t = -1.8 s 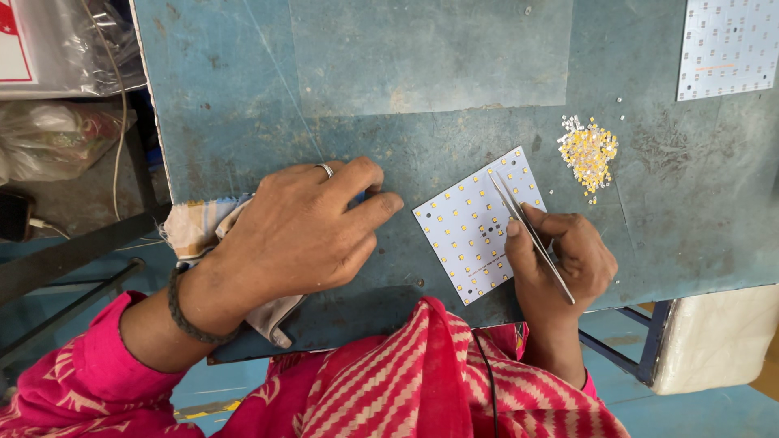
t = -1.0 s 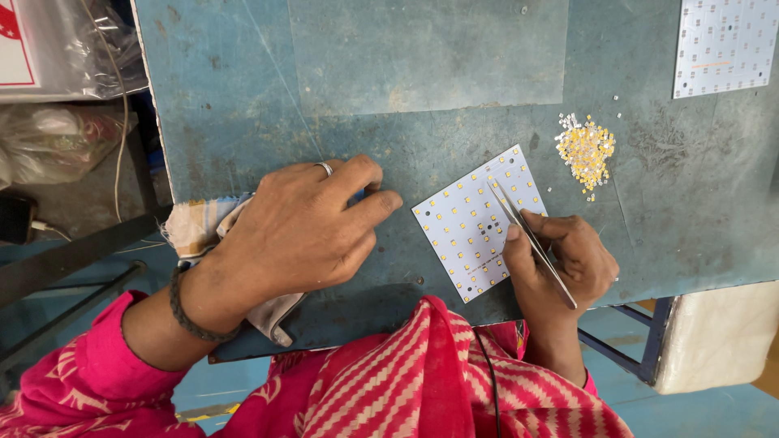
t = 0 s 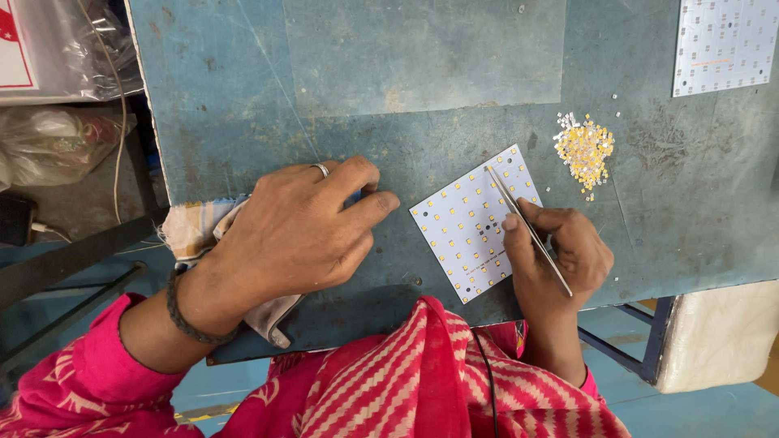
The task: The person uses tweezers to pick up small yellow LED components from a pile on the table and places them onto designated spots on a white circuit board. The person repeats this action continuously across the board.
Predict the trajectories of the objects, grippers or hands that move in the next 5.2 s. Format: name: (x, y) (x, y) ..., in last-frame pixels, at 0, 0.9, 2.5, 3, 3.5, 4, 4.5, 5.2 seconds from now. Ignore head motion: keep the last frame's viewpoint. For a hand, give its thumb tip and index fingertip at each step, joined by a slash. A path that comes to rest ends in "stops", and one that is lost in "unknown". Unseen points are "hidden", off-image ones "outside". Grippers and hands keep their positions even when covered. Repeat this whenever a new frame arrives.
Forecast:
metal tweezers: (531, 232) (544, 225) (541, 227) (547, 223) (553, 215) (552, 217) (555, 222) (549, 223)
right hand: (512, 212)/(533, 229) (523, 204)/(547, 217) (521, 207)/(544, 222) (528, 202)/(545, 211) (534, 194)/(550, 203) stops

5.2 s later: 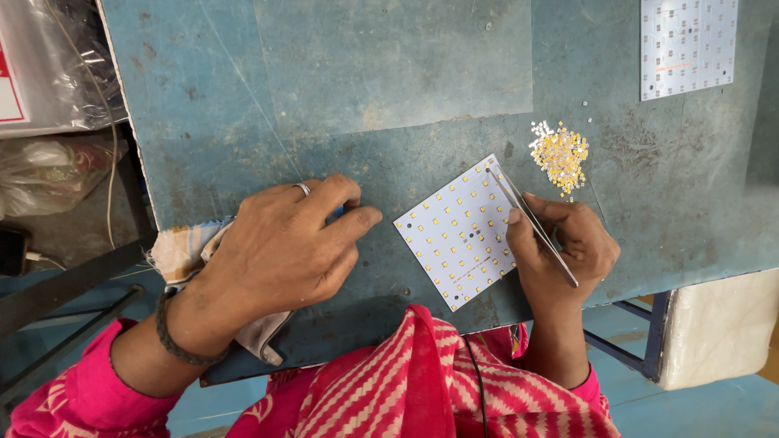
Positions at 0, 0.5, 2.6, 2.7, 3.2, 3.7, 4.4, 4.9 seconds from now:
metal tweezers: (534, 227) (538, 221) (544, 246) stops
right hand: (517, 205)/(536, 214) (517, 201)/(532, 206) (520, 229)/(544, 233) stops

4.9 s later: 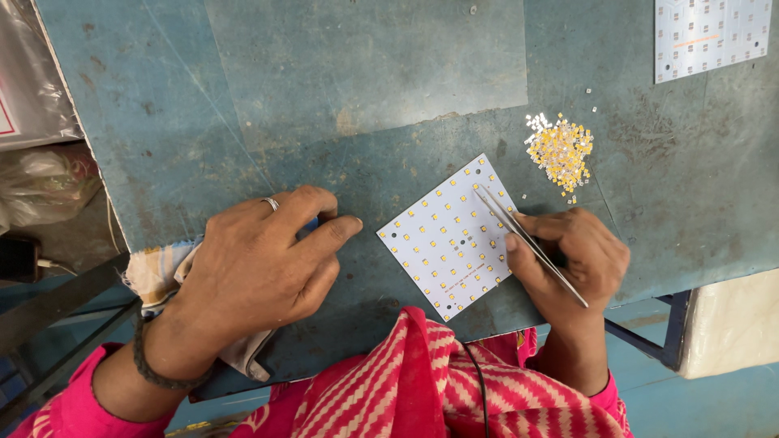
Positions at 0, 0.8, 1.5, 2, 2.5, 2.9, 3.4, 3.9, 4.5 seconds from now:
metal tweezers: (533, 246) (540, 245) (549, 244) (550, 244) (542, 240) (547, 267) (521, 258) (528, 259) (521, 259)
right hand: (510, 228)/(535, 233) (518, 226)/(539, 227) (525, 222)/(547, 230) (525, 221)/(548, 230) (519, 221)/(543, 228) (521, 238)/(546, 252) (496, 239)/(523, 247) stops

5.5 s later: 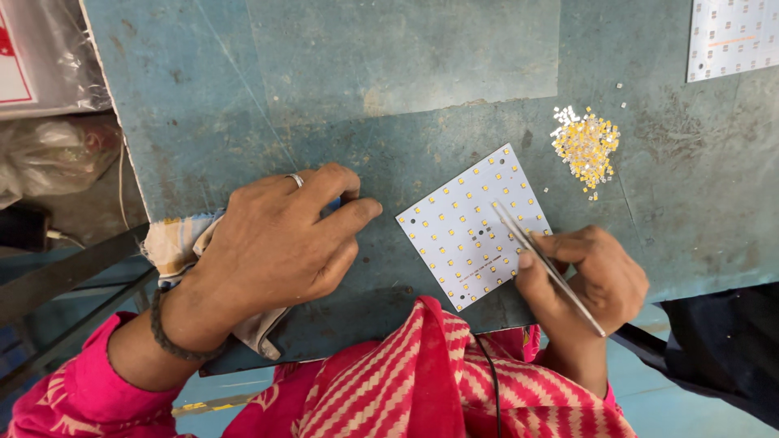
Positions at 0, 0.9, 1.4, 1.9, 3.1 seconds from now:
metal tweezers: (550, 269) (526, 261) (526, 261) (534, 265) (524, 270)
right hand: (522, 239)/(550, 251) (498, 238)/(525, 246) (500, 239)/(528, 246) (509, 238)/(535, 249) (499, 246)/(523, 246)

